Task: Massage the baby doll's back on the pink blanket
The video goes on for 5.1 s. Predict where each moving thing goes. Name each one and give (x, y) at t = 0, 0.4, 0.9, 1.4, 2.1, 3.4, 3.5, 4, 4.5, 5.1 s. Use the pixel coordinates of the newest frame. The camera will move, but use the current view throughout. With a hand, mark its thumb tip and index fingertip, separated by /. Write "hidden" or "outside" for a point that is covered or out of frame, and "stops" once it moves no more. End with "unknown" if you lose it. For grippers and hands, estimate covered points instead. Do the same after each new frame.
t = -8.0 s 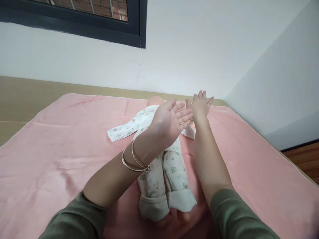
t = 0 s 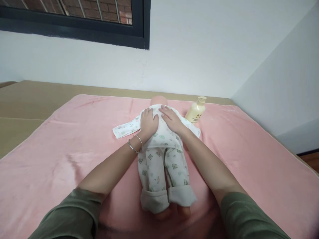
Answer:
left hand: (155, 114)/(156, 110) (155, 114)/(157, 110) (155, 114)/(155, 109) (155, 114)/(157, 110) (155, 114)/(157, 111) (155, 112)/(157, 113) (156, 113)/(156, 114) (156, 112)/(158, 118) (159, 117)/(160, 120) (159, 119)/(158, 121)
right hand: (161, 114)/(157, 109) (157, 124)/(155, 113) (159, 121)/(160, 112) (160, 118)/(160, 110) (158, 122)/(156, 113) (160, 122)/(160, 115) (161, 118)/(160, 115) (163, 119)/(164, 122) (162, 113)/(163, 113) (162, 113)/(162, 112)

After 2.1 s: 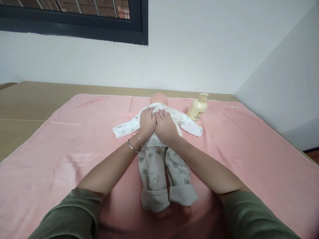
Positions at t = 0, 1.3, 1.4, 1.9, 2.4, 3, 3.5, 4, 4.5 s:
left hand: (154, 113)/(157, 109) (155, 110)/(156, 111) (156, 111)/(156, 113) (155, 111)/(157, 116) (158, 115)/(159, 118) (159, 118)/(158, 119) (155, 111)/(155, 114) (156, 113)/(157, 114) (155, 112)/(155, 112)
right hand: (158, 120)/(155, 111) (160, 121)/(159, 114) (161, 117)/(159, 114) (163, 118)/(164, 121) (162, 112)/(163, 112) (162, 111)/(162, 110) (157, 119)/(156, 111) (161, 112)/(163, 109) (160, 112)/(161, 106)

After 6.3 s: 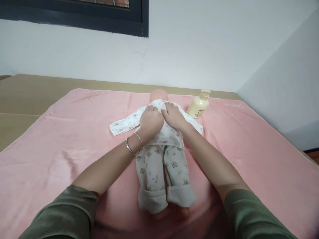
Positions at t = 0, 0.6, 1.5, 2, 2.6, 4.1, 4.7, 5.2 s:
left hand: (158, 114)/(160, 115) (160, 114)/(161, 115) (157, 109)/(157, 107) (158, 111)/(159, 115) (162, 115)/(162, 114) (156, 109)/(156, 109) (158, 113)/(160, 115) (157, 110)/(157, 111)

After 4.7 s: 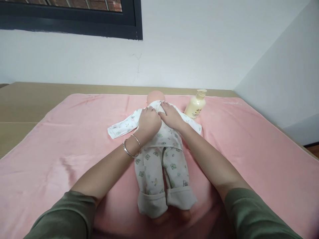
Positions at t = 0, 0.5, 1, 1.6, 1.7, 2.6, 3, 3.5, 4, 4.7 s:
left hand: (155, 114)/(157, 117) (154, 112)/(154, 113) (154, 111)/(154, 112) (156, 116)/(158, 118) (155, 114)/(157, 115) (152, 108)/(154, 105) (152, 110)/(154, 106) (152, 111)/(154, 106) (154, 109)/(154, 105) (182, 75)/(190, 79)
right hand: (159, 111)/(159, 103) (160, 112)/(159, 112) (160, 114)/(161, 119) (160, 111)/(160, 108) (159, 110)/(160, 107) (162, 108)/(163, 94) (158, 111)/(157, 102) (158, 111)/(154, 104) (165, 103)/(161, 90) (190, 87)/(195, 77)

